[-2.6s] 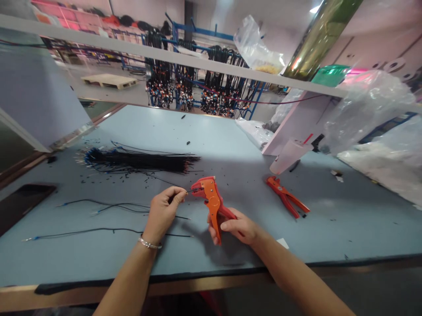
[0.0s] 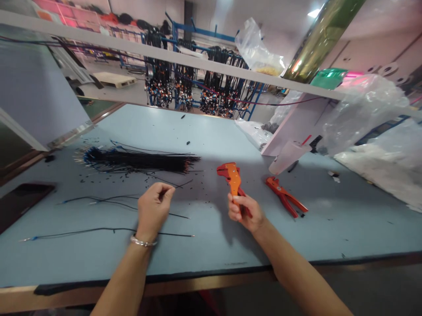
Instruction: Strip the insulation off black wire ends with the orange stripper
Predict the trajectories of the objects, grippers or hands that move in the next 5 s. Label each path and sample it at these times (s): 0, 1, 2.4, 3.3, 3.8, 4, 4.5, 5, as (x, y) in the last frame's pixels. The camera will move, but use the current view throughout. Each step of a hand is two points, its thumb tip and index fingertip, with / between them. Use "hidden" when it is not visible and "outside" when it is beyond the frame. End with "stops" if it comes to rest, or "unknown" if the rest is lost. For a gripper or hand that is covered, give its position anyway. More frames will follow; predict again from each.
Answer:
orange wire stripper with red jaws: (235, 183) (217, 199) stops
thin black wire: (137, 197) (149, 199) stops
left hand: (177, 189)/(176, 194) (184, 192)/(183, 199) (182, 193)/(182, 199) (181, 193)/(182, 199) (182, 192)/(182, 199) (182, 192)/(181, 198) (183, 193)/(183, 199) (186, 194)/(185, 197)
right hand: (230, 201)/(228, 203) (226, 223)/(214, 218) (221, 222)/(215, 220) (222, 220)/(216, 217) (220, 218)/(224, 221) stops

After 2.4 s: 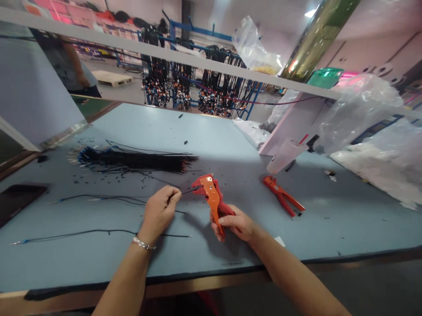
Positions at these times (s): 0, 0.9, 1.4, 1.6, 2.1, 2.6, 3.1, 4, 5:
orange wire stripper with red jaws: (214, 199) (216, 197) (216, 197) (216, 197) (215, 197) (216, 198) (215, 195) (224, 187) (210, 193)
left hand: (179, 193)/(179, 200) (178, 193)/(179, 199) (179, 192)/(179, 199) (178, 193)/(178, 198) (180, 193)/(180, 199) (183, 194)/(182, 197) (179, 192)/(180, 197) (176, 188)/(176, 190) (189, 199)/(189, 205)
right hand: (218, 222)/(212, 220) (219, 220)/(214, 217) (217, 217)/(221, 220) (218, 218)/(220, 221) (216, 217)/(219, 221) (216, 218)/(220, 222) (218, 213)/(219, 217) (228, 204)/(220, 200) (211, 219)/(204, 207)

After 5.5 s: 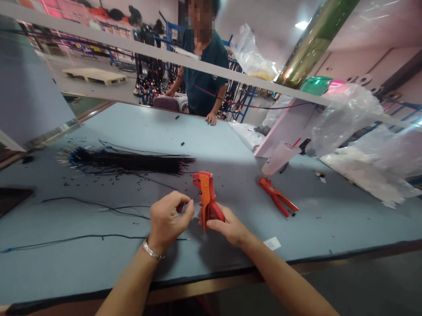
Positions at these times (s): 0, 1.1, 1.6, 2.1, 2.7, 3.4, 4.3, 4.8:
orange wire stripper with red jaws: (207, 196) (206, 200) (210, 196) (223, 190) (222, 195) (218, 203) (219, 203) (221, 202)
thin black wire: (147, 206) (150, 206) (150, 206) (146, 212) (146, 211) (137, 214) stops
left hand: (190, 201)/(189, 208) (190, 203)/(190, 209) (192, 201)/(192, 206) (184, 200)/(184, 202) (183, 200)/(184, 200) (174, 199)/(176, 197) (178, 205)/(180, 207) (178, 203)/(181, 204)
right hand: (207, 224)/(202, 216) (205, 223)/(205, 220) (205, 214)/(210, 218) (224, 208)/(216, 201) (228, 207)/(216, 209) (222, 207)/(214, 215) (226, 212)/(214, 215) (227, 212)/(215, 212)

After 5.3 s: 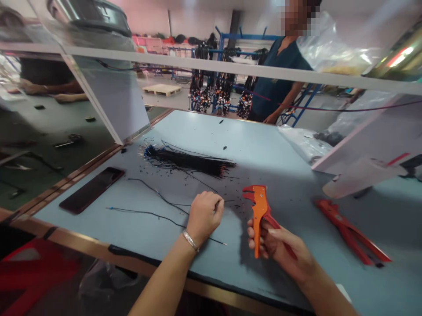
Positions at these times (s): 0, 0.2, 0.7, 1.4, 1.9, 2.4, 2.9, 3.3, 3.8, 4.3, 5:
orange wire stripper with red jaws: (260, 212) (259, 213) (253, 214) (367, 218) (345, 226) (273, 149) (282, 194) (274, 179) (262, 177) (256, 205) (250, 206)
orange wire stripper with red handles: (348, 230) (348, 230) (348, 230) (348, 230) (356, 211) (295, 139) (275, 97) stops
left hand: (221, 201)/(221, 208) (222, 201)/(222, 207) (221, 199)/(224, 201) (218, 193)/(217, 192) (221, 194)/(220, 192) (222, 197)/(222, 197) (227, 196)/(227, 196) (224, 194)/(225, 194) (225, 193)/(226, 193) (218, 187)/(219, 191) (230, 204)/(230, 209)
right hand: (268, 231)/(252, 225) (267, 232)/(251, 225) (261, 235)/(246, 227) (355, 225)/(346, 217) (345, 230)/(337, 225) (273, 149)/(266, 148) (281, 203)/(273, 202) (274, 181)/(268, 182) (262, 186)/(256, 185) (267, 232)/(248, 219) (252, 234)/(242, 221)

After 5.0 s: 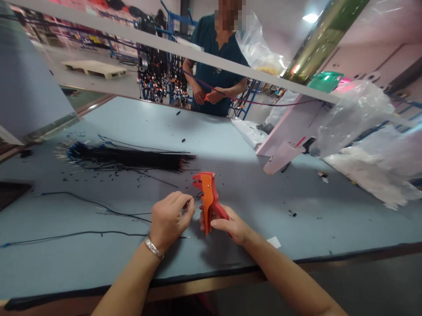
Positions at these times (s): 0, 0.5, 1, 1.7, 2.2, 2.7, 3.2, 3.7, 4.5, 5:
left hand: (190, 201)/(191, 206) (192, 202)/(192, 209) (195, 203)/(197, 208) (182, 194)/(184, 196) (181, 192)/(184, 193) (179, 191)/(182, 193) (177, 190)/(180, 192) (179, 191)/(181, 193) (182, 194)/(185, 196) (183, 193)/(185, 196)
right hand: (211, 225)/(203, 214) (207, 227)/(204, 218) (208, 225)/(205, 213) (220, 220)/(208, 214) (226, 223)/(209, 221) (226, 221)/(209, 219) (225, 221)/(210, 218) (223, 223)/(209, 220) (222, 224)/(208, 220) (221, 221)/(211, 220)

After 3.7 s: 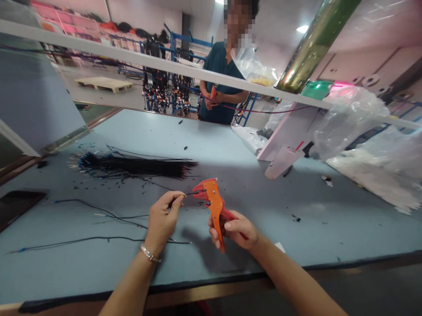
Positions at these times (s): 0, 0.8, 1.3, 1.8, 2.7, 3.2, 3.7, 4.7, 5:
thin black wire: (147, 215) (148, 216) (149, 216) (149, 217) (152, 214) (152, 214) (157, 212) stops

